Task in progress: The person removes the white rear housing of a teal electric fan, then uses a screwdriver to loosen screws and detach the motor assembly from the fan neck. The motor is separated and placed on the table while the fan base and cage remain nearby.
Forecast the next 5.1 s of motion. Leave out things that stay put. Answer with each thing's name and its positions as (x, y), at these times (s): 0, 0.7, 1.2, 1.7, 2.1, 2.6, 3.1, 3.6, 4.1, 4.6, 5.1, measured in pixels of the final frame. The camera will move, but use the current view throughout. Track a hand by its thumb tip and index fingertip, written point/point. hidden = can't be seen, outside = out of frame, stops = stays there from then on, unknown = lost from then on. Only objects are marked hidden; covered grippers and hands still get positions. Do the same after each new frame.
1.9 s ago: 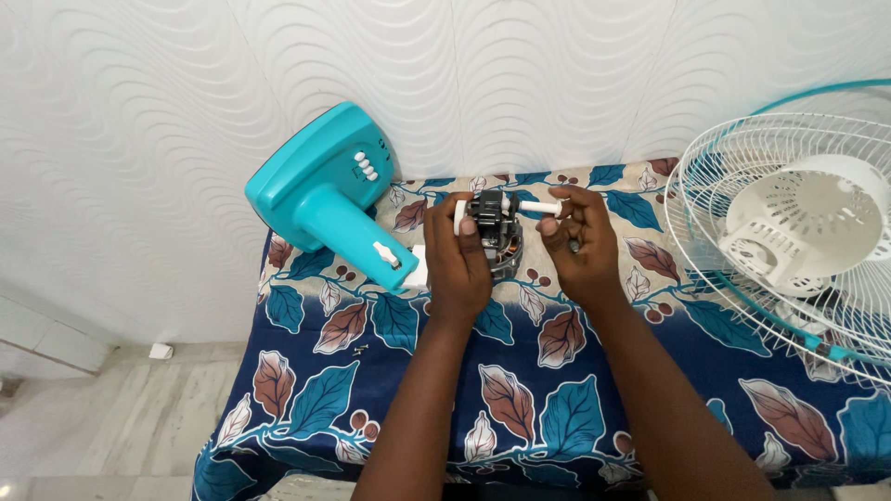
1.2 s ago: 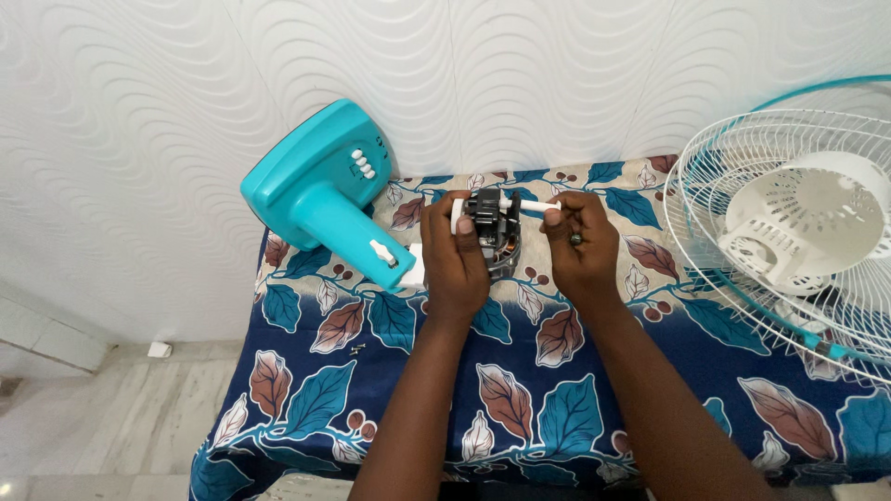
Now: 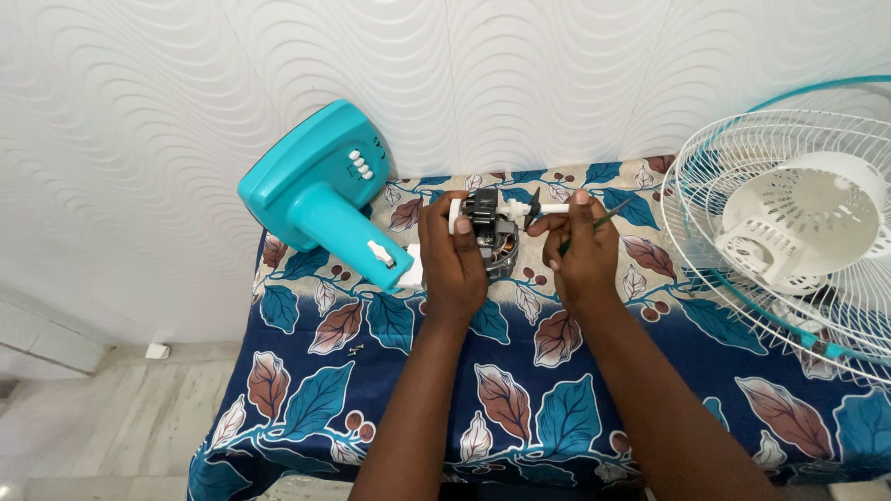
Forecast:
grey and black fan motor: (489, 230) (486, 235) (502, 216) (510, 221) (509, 239) (516, 237) (505, 226) stops
white knob shaft with black cover plate: (540, 209) (559, 210) (562, 210) (573, 206) (573, 207) (574, 207) (535, 224) (478, 261) (469, 258) (480, 260) (480, 257)
green screwdriver: (590, 228) (618, 220) (621, 221) (634, 220) (633, 219) (631, 222) (581, 243) (542, 244) (537, 249) (545, 248) (548, 247)
small white gear: (517, 209) (542, 207) (546, 207) (559, 200) (560, 201) (562, 201) (524, 230) hidden hidden hidden hidden
left hand: (461, 218)/(463, 197) (458, 227)/(456, 204) (487, 213)/(473, 191) (499, 228)/(484, 203) (513, 260)/(490, 229) (525, 273)/(515, 244) (511, 266)/(495, 219) (470, 275)/(461, 233) (457, 265)/(453, 251) (423, 242)/(435, 246) (435, 251)/(440, 240)
right hand: (584, 193)/(561, 214) (604, 196)/(581, 213) (605, 199)/(584, 214) (619, 202)/(590, 211) (617, 204)/(591, 215) (619, 203)/(591, 214) (579, 206)/(549, 228) (503, 246)/(494, 242) (497, 255)/(493, 246) (506, 266)/(507, 252) (508, 263)/(508, 250)

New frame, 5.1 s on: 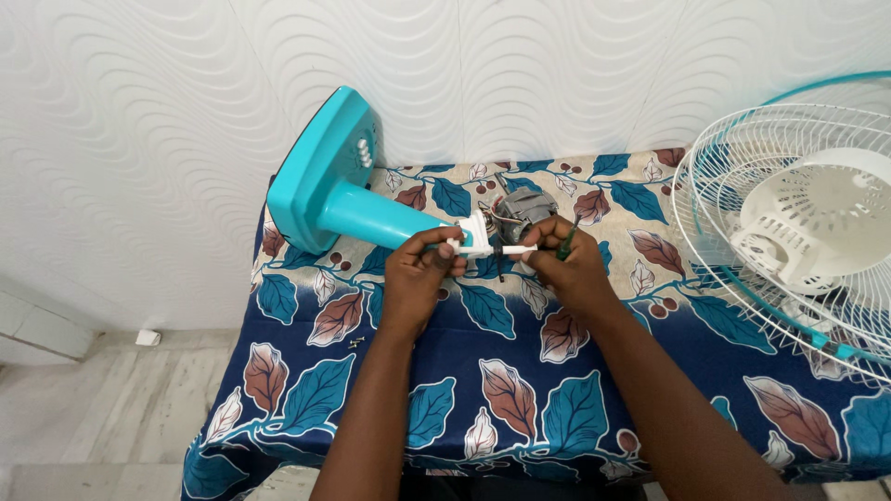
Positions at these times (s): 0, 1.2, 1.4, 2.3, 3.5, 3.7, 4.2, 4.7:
white knob shaft with black cover plate: (498, 250) (521, 240) (517, 243) (562, 221) (473, 280) (470, 283) (439, 300) (434, 303)
green screwdriver: (568, 241) (601, 232) (597, 233) (623, 235) (539, 255) (537, 255) (504, 280) (500, 286)
left hand: (453, 244)/(457, 232) (494, 303)/(478, 275) (495, 307)/(480, 278) (558, 293)/(548, 285) (342, 350)/(331, 346) (343, 350)/(331, 351) (349, 354)/(338, 351) (433, 350)/(393, 293)
right hand: (526, 256)/(527, 243) (554, 237)/(550, 232) (551, 239)/(547, 233) (602, 220)/(594, 216) (504, 266)/(497, 264) (500, 270)/(493, 269) (465, 299)/(466, 288) (460, 309)/(456, 293)

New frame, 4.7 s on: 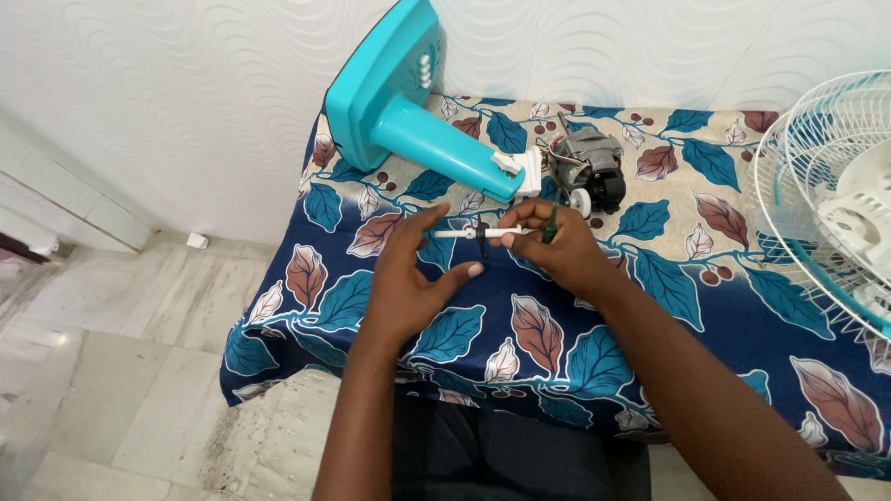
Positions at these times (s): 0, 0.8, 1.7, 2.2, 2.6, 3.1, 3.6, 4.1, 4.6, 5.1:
white knob shaft with black cover plate: (480, 232) (477, 231) (488, 233) (490, 235) (490, 238) (492, 237) (493, 237) (492, 241) (496, 233) (501, 232)
left hand: (475, 273)/(444, 212) (458, 234)/(459, 223) (471, 237)/(465, 231) (469, 234)/(466, 233) (469, 229)/(466, 245) (469, 230)/(464, 249) (467, 224)/(463, 255) (468, 227)/(469, 247) (472, 233)/(471, 236) (479, 237)/(480, 232)
right hand: (507, 241)/(504, 226) (515, 232)/(512, 224) (516, 243)/(518, 227) (514, 241)/(517, 225) (513, 245)/(510, 225) (518, 247)/(515, 232) (520, 246)/(516, 227) (520, 244)/(520, 236) (523, 240)/(519, 224) (527, 223)/(530, 234)

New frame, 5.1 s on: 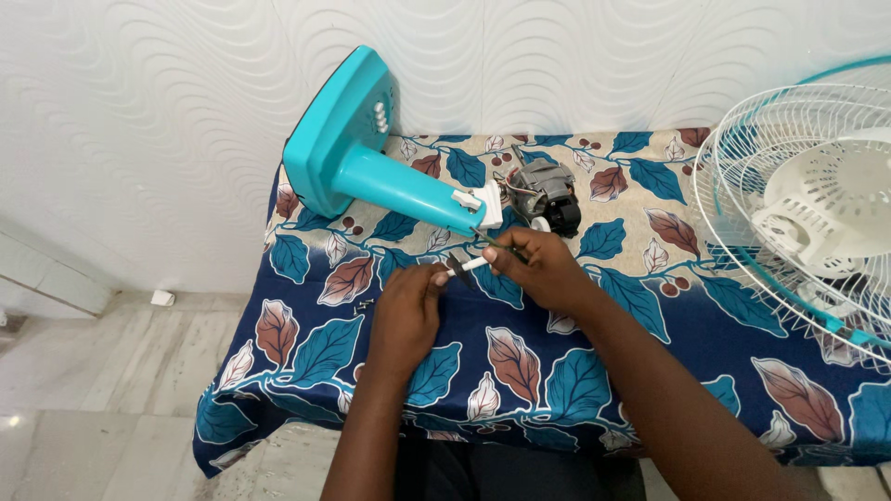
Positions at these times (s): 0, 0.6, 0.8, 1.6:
left hand: (443, 274)/(443, 269) (460, 292)/(436, 268) (447, 277)/(447, 273) (443, 275)/(448, 273)

